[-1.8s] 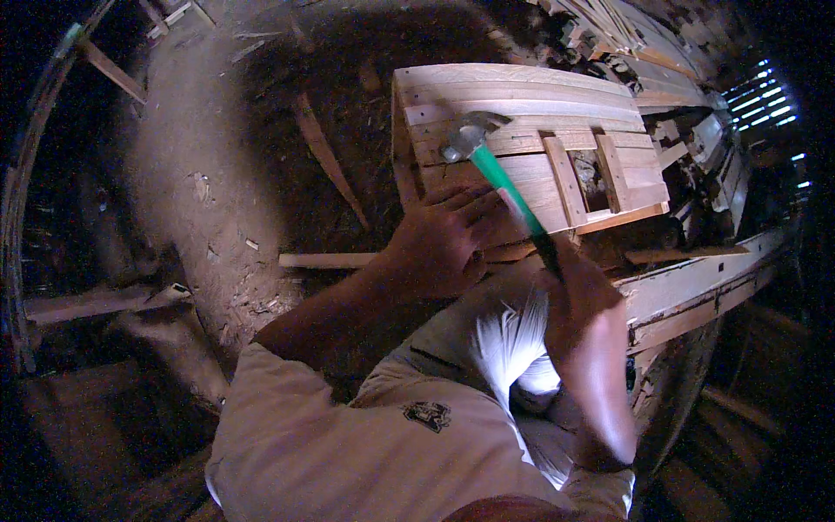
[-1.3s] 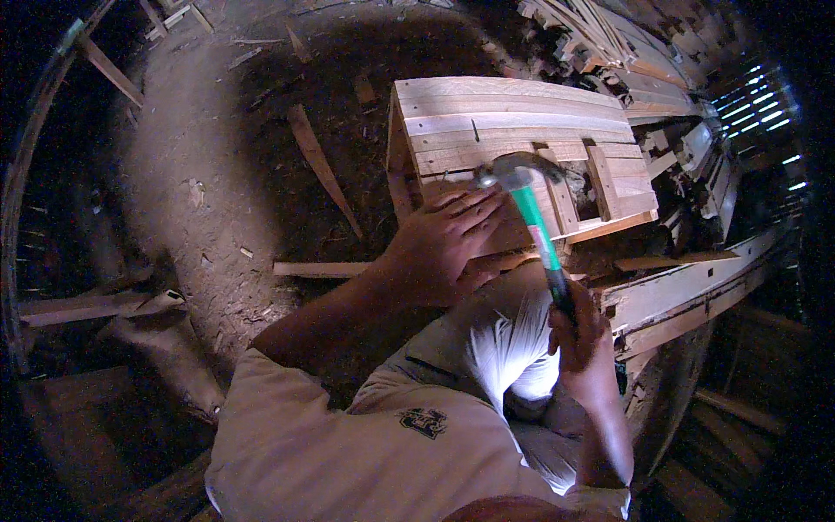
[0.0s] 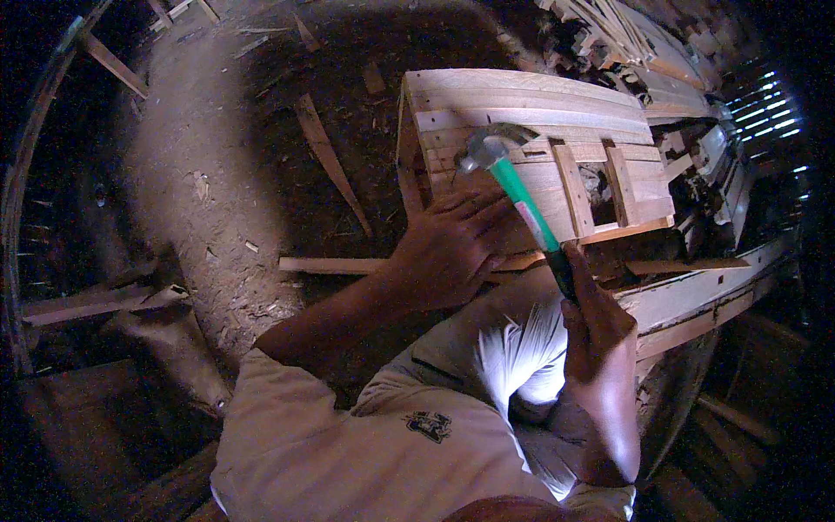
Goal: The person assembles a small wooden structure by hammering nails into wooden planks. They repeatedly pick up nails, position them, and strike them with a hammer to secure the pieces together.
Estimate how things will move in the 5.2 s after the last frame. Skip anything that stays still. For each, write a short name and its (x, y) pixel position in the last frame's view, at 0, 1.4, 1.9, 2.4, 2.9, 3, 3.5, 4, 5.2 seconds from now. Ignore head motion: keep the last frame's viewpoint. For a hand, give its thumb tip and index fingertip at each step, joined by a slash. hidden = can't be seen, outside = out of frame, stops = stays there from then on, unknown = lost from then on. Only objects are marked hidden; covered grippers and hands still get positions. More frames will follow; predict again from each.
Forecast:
green-handled claw hammer: (515, 193) (568, 149) (526, 181) (595, 136) (521, 186) (547, 150) (659, 152) (523, 175) (600, 171)
right hand: (581, 302)/(581, 246) (603, 289)/(612, 233) (584, 298)/(583, 245) (615, 287)/(634, 228) (579, 295)/(594, 241) (590, 288)/(612, 228) (606, 303)/(641, 257) (579, 297)/(580, 244) (594, 307)/(622, 253)

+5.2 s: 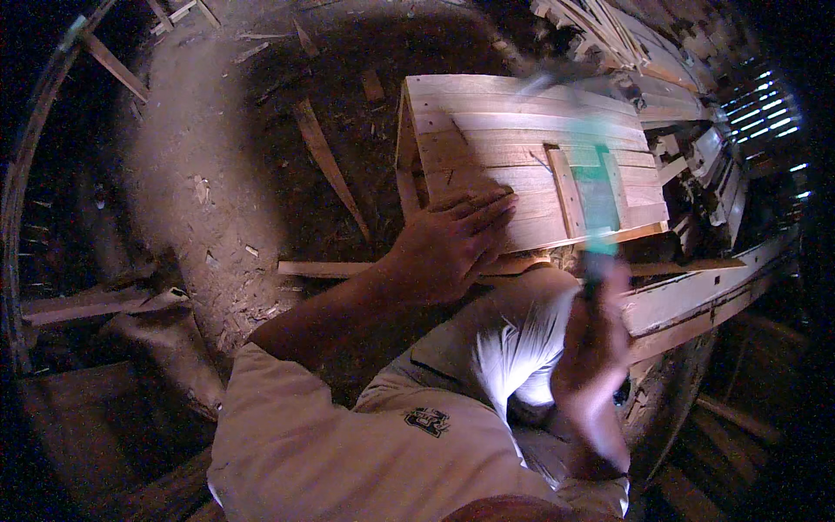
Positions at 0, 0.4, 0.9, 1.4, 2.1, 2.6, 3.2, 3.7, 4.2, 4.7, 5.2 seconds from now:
green-handled claw hammer: (591, 176) (696, 229) (602, 260) (547, 194) (545, 193) (520, 164) (505, 168) (499, 171) (499, 168) (501, 170) (504, 173)
left hand: (494, 254)/(507, 218) (491, 255)/(508, 211) (511, 279)/(531, 254) (478, 245)/(451, 198) (485, 259)/(417, 193) (464, 262)/(432, 205) (464, 262)/(426, 203) (464, 261)/(434, 201) (464, 262)/(437, 205) (472, 268)/(430, 205) (470, 262)/(448, 196)
right hand: (587, 307)/(613, 255) (642, 335)/(667, 304) (597, 352)/(610, 318) (572, 296)/(578, 259) (561, 284)/(570, 254) (527, 243)/(561, 222) (520, 245)/(548, 224) (517, 247)/(546, 223) (523, 245)/(548, 220) (519, 247)/(549, 216) (519, 249)/(549, 206)

